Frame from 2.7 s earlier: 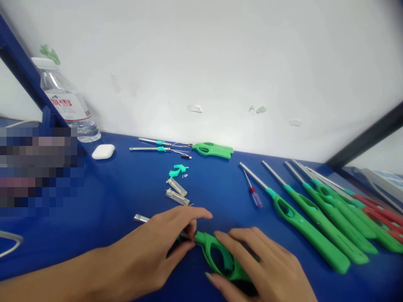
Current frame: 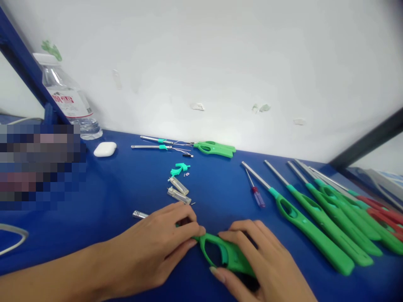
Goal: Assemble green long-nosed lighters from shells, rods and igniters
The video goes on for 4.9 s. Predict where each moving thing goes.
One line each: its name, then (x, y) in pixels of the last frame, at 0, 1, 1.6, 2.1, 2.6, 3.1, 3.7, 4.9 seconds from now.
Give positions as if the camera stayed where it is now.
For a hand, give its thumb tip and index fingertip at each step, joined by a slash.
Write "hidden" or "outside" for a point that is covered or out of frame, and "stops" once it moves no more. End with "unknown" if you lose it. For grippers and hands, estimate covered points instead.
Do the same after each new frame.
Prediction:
green long-nosed lighter: (218, 253) (218, 252) (218, 253) (216, 250) (217, 247) (217, 250) (216, 242) (217, 244)
left hand: (191, 236)/(205, 244) (192, 234)/(208, 241) (194, 232)/(206, 242) (192, 233)/(206, 241) (179, 230)/(207, 234) (195, 240)/(209, 235) (182, 226)/(199, 237) (192, 232)/(212, 227)
right hand: (216, 264)/(219, 238) (224, 253)/(220, 242) (228, 248)/(216, 239) (225, 250)/(216, 237) (218, 264)/(214, 233) (220, 266)/(218, 238) (226, 253)/(224, 237) (228, 254)/(227, 243)

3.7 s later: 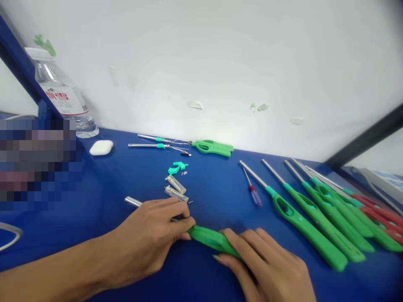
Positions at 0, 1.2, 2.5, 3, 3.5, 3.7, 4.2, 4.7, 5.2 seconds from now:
left hand: (179, 225)/(196, 236) (189, 230)/(209, 225) (188, 228)/(202, 233) stops

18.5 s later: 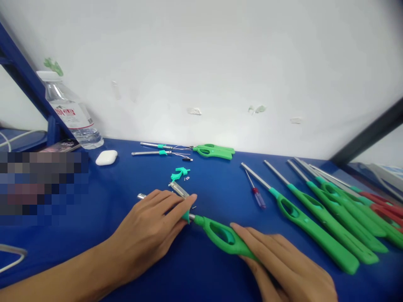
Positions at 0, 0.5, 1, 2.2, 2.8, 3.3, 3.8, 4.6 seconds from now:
green long-nosed lighter: (223, 236) (216, 251) (214, 256) (216, 249) (217, 252) (216, 252) (214, 241) (203, 246)
left hand: (186, 213)/(197, 201) (180, 232)/(198, 229) (168, 241)/(203, 231) (195, 237)/(198, 245) (197, 245)/(217, 236) (206, 262)/(217, 239) (196, 241)/(202, 228) (191, 254)/(205, 231)
right hand: (250, 248)/(233, 228) (244, 260)/(226, 243) (237, 265)/(221, 247) (234, 265)/(230, 246) unknown

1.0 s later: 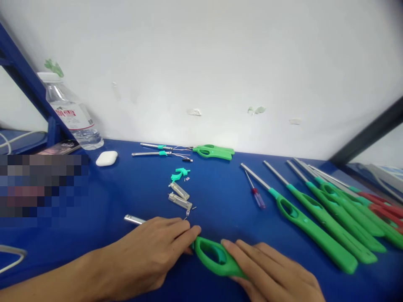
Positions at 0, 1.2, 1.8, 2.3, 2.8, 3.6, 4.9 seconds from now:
green long-nosed lighter: (214, 256) (216, 249) (217, 251) (215, 251) (214, 240) (202, 246) (202, 239)
left hand: (168, 242)/(203, 231) (195, 237)/(198, 245) (197, 244)/(216, 236) (206, 262)/(216, 239) (196, 241)/(202, 228) (191, 254)/(205, 231) (181, 251)/(218, 234)
right hand: (236, 264)/(220, 246) (233, 264)/(229, 245) unknown

